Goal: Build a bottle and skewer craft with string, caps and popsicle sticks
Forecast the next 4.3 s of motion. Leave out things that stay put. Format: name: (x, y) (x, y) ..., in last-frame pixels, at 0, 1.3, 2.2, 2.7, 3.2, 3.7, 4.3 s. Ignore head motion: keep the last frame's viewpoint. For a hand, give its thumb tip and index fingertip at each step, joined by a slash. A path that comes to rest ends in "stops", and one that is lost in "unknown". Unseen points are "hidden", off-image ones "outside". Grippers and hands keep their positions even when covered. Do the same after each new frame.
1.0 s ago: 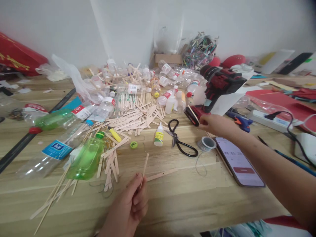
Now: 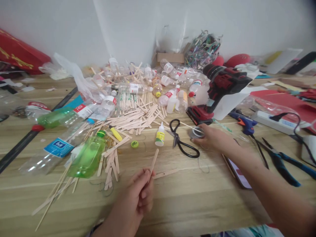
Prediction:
wooden popsicle stick: (154, 163) (140, 147) (139, 149) (145, 161) (149, 156) (149, 158) (150, 163)
bamboo skewer: (195, 129) (159, 160) (165, 170) (161, 174) (166, 166) (160, 164) (163, 174)
left hand: (155, 170)/(152, 181) (142, 151)/(143, 157) (144, 156)/(139, 162) (156, 170)/(158, 185) (144, 162)/(151, 158) (141, 168)/(149, 159) (145, 174)/(148, 162)
right hand: (192, 136)/(199, 132) (160, 162)/(150, 158) (171, 171)/(171, 174) (170, 177)/(163, 180) (173, 174)/(166, 169) (172, 178)/(166, 165) (165, 175)/(171, 192)

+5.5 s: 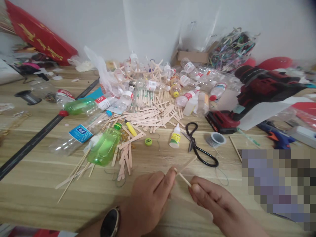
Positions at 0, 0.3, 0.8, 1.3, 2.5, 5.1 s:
wooden popsicle stick: (178, 172) (178, 172) (187, 180) (187, 180) (172, 167) hidden
glue bottle with yellow label: (175, 138) (175, 138) (175, 138) (175, 138) (175, 138) (197, 158)
left hand: (170, 186)/(176, 169) (170, 181)/(177, 168) (181, 196)/(185, 178) (183, 200)/(186, 177) (168, 169)/(172, 177) unknown
right hand: (188, 182)/(199, 206) (187, 180)/(190, 203) (188, 186)/(182, 187) (185, 181)/(181, 191) (179, 142)/(180, 134) (193, 138)/(184, 147)

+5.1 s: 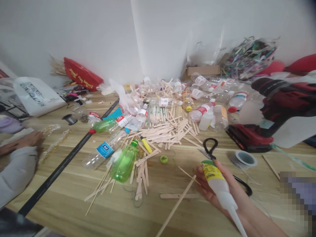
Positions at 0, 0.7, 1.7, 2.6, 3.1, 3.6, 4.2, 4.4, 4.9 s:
wooden popsicle stick: hidden (178, 189) hidden (215, 225) (204, 217) (206, 225) (213, 232) (214, 232) (216, 230)
wooden popsicle stick: (179, 196) hidden hidden (163, 164) stops
glue bottle with yellow label: (217, 183) (208, 207) (224, 173) hidden hidden (237, 197) (231, 197) (234, 197) (230, 200)
right hand: (210, 159)/(202, 169) (210, 181)/(193, 183) (239, 157)/(219, 156) unknown

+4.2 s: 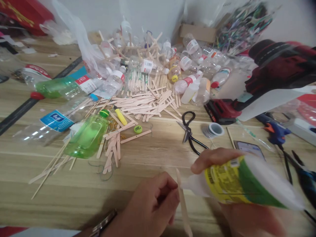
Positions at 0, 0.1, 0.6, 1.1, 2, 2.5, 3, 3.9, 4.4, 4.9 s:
wooden popsicle stick: (183, 199) (184, 199) (186, 196) (181, 195) (179, 194) (178, 194) (178, 187) (184, 195) (183, 198) (175, 185)
glue bottle with yellow label: (235, 181) (240, 182) (233, 187) (233, 180) (233, 180) (242, 180) (245, 186) (248, 184) (240, 184) (246, 183)
left hand: (183, 188)/(177, 202) (184, 188)/(177, 203) (182, 191)/(176, 202) (180, 193)/(173, 203) (186, 194)/(173, 205) (188, 194)/(173, 205) (187, 192)/(176, 204) (182, 186)/(175, 202) (180, 185)/(176, 202) (176, 183)/(181, 201)

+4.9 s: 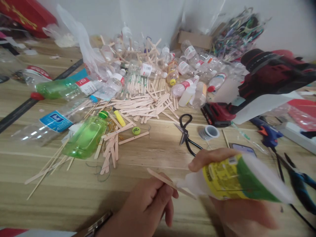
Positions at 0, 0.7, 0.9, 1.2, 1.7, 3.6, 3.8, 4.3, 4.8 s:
wooden popsicle stick: (172, 184) (176, 188) (176, 188) (178, 189) (178, 189) (171, 181) stops
glue bottle with yellow label: (233, 177) (241, 176) (238, 176) (246, 176) (256, 169) (223, 175) (231, 180) (227, 186) hidden

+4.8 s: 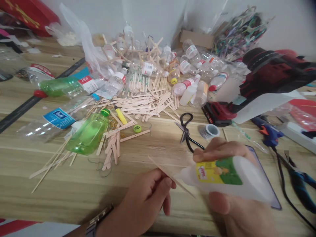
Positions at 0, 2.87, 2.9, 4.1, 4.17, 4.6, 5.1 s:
wooden popsicle stick: (172, 177) (173, 187) (173, 187) (177, 186) stops
glue bottle with yellow label: hidden (233, 184) (240, 182) (236, 191) (235, 191) (232, 190) hidden
left hand: (171, 176)/(175, 190) (170, 174)/(171, 195) (171, 174)/(171, 195) (173, 178)/(171, 193) (174, 178)/(171, 194) (174, 180)/(172, 194) (175, 185)/(174, 199)

